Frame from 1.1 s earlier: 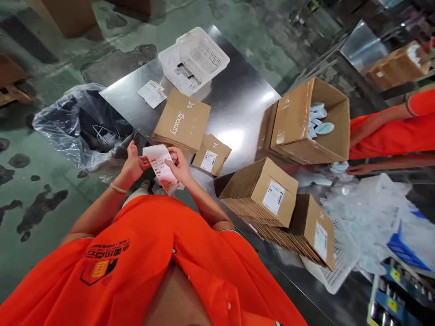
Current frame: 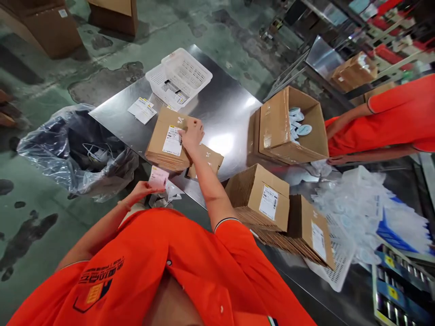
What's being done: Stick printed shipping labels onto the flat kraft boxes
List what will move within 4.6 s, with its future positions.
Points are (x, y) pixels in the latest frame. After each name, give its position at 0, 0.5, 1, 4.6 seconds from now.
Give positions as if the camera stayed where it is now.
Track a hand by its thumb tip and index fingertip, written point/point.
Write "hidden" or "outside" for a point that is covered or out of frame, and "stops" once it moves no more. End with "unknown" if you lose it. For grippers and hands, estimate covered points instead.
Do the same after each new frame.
pink-backed shipping label strip: (158, 179) (157, 171) (162, 176) (158, 191)
flat kraft box: (172, 137) (176, 136) (217, 166) hidden
white shipping label: (173, 141) (177, 141) (216, 169) hidden
left hand: (160, 188)/(158, 188) (158, 160)/(157, 149) (162, 175)/(157, 158) (163, 186)/(157, 172)
right hand: (180, 127)/(185, 119) (191, 137)/(197, 134) (202, 166)/(203, 161) (155, 176)/(157, 173)

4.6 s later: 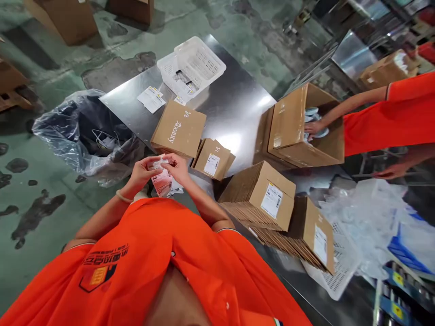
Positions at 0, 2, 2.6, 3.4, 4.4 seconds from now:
pink-backed shipping label strip: (161, 177) (158, 161) (162, 168) (148, 163) (151, 158)
white shipping label: hidden hidden (161, 157) (179, 133) (217, 163)
left hand: (166, 172)/(161, 159) (158, 151)/(151, 138) (168, 165)/(164, 157) (147, 152)/(149, 153) (150, 142)/(141, 136)
right hand: (159, 163)/(161, 160) (165, 172)/(166, 170) (166, 162)/(163, 163) (163, 134)/(173, 120) (159, 169)/(160, 167)

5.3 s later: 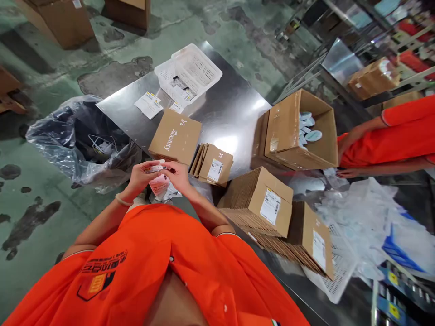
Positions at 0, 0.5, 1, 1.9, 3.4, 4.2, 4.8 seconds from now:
pink-backed shipping label strip: (158, 181) (163, 169) (152, 170) (150, 173) (150, 168) (151, 171) (159, 177)
white shipping label: (157, 168) (173, 142) (173, 141) (218, 171) (218, 171) hidden hidden
white shipping label: hidden hidden hidden hidden (175, 142) (219, 169) (219, 169)
left hand: (164, 173)/(160, 164) (168, 178)/(167, 176) (151, 157)/(149, 146) (135, 146)/(130, 143) (151, 156)/(148, 145) (145, 152)/(136, 141) (163, 170)/(160, 161)
right hand: (158, 170)/(157, 167) (184, 130)/(184, 132) (173, 137)/(184, 129) (153, 174)/(154, 167) (177, 138)/(189, 130) (153, 176)/(153, 175) (160, 166)/(159, 166)

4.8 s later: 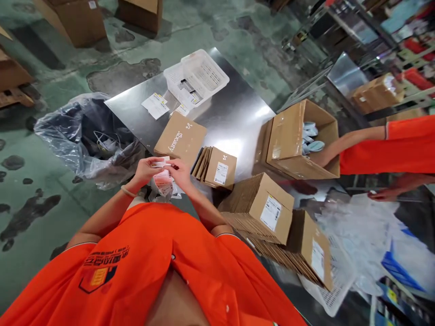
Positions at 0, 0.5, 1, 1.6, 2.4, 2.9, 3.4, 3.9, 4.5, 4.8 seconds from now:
pink-backed shipping label strip: (162, 177) (167, 167) (157, 168) (163, 173) (164, 179) (171, 171) (159, 174) (167, 167) (161, 182) (163, 175)
flat kraft box: (181, 139) (181, 139) (181, 139) (222, 168) (222, 169) (222, 169) (222, 169) hidden hidden hidden
flat kraft box: hidden hidden hidden (182, 139) (182, 139) (182, 139) (183, 142) (224, 168) stops
white shipping label: (162, 162) (178, 144) (178, 144) (221, 167) (220, 175) (220, 175) (220, 175) hidden hidden hidden
white shipping label: hidden hidden hidden hidden (163, 166) (180, 148) (182, 147) (221, 166) (223, 173) (223, 173)
left hand: (167, 169)/(164, 161) (169, 178)/(166, 176) (154, 157)/(154, 150) (164, 170)/(162, 154) (169, 172)/(166, 163) (173, 181)/(168, 180) (160, 158)/(162, 151) (169, 167)/(167, 156) (164, 173)/(159, 161) (169, 171)/(166, 162)
right hand: (164, 166)/(163, 166) (188, 135)/(187, 135) (176, 140)/(186, 132) (209, 165)/(215, 158) (165, 169)/(164, 168) (190, 135)/(191, 134) (190, 141)/(199, 137) (209, 165)/(214, 157) (158, 165)/(161, 163) (168, 167)/(165, 168)

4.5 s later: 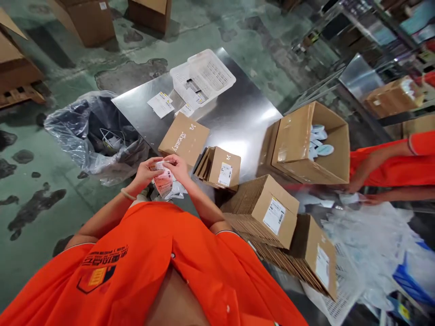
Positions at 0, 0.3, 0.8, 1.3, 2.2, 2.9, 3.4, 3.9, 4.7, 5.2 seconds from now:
pink-backed shipping label strip: (163, 179) (165, 173) (170, 168) (160, 168) (160, 173) (171, 167) (169, 170) (167, 173) (163, 177) (170, 166)
flat kraft box: (184, 139) (184, 139) (184, 139) (186, 142) (225, 165) (225, 165) (225, 165) hidden hidden hidden
flat kraft box: hidden hidden hidden hidden (184, 139) (184, 139) (184, 139) (198, 147) (231, 165) (231, 165)
white shipping label: hidden (167, 162) (182, 146) (185, 147) (224, 170) (224, 170) (224, 170) hidden hidden hidden
white shipping label: hidden hidden hidden hidden hidden (181, 147) (183, 144) (199, 154) (227, 171) (227, 171)
white shipping label: hidden hidden hidden hidden hidden hidden hidden hidden (161, 163) (179, 149)
left hand: (166, 171)/(162, 159) (172, 169)/(169, 160) (170, 177)/(165, 178) (166, 156)/(167, 149) (157, 160)/(155, 151) (173, 178)/(172, 175) unknown
right hand: (161, 162)/(164, 161) (170, 165)/(168, 166) (192, 135)/(196, 132) (198, 144)/(206, 140) (160, 163)/(162, 160) (189, 141)/(189, 143) (173, 144)/(183, 134) unknown

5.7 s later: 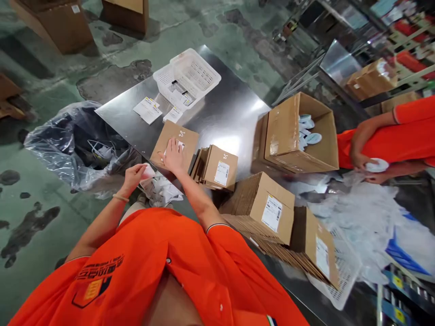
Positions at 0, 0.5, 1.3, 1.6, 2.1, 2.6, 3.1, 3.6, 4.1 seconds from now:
pink-backed shipping label strip: (147, 175) (161, 179) (155, 187) (157, 184) (164, 175) (159, 177) (154, 179) (159, 183) (156, 186)
flat kraft box: (175, 147) (207, 152) (220, 166) (220, 166) (220, 166) (220, 166) (220, 166) hidden hidden
flat kraft box: hidden (174, 148) (174, 148) (174, 148) (174, 148) (176, 149) (179, 150) (224, 165) (221, 166)
white shipping label: (174, 151) (207, 158) (219, 170) (219, 170) (219, 170) (219, 170) (219, 170) hidden hidden
white shipping label: hidden hidden (151, 175) (157, 174) (172, 154) (173, 153) (177, 155) (221, 168) (221, 170)
left hand: (147, 167)/(148, 167) (164, 172)/(164, 171) (156, 180)/(151, 169) (162, 179)/(159, 170) (166, 185)/(163, 185) unknown
right hand: (165, 150)/(172, 139) (223, 164)/(220, 162) (152, 172)/(153, 170) (160, 174)/(159, 176) (182, 142)/(183, 141) (183, 150)/(191, 145) (192, 156)/(192, 156) (220, 162)/(225, 158) (156, 175)/(156, 171)

